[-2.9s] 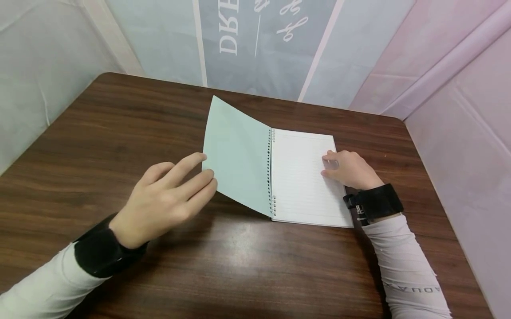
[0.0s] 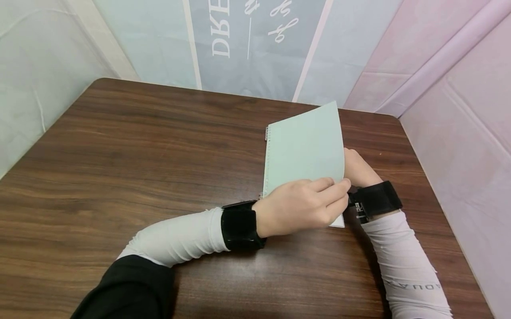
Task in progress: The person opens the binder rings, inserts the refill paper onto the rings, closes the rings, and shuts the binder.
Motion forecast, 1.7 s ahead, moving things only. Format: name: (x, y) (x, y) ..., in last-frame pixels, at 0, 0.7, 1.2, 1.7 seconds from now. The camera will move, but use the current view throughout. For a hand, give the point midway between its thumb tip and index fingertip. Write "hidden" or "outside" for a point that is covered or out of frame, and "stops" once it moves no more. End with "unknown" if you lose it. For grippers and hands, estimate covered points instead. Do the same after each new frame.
left hand: (337, 194) (346, 200) (344, 204) (345, 212)

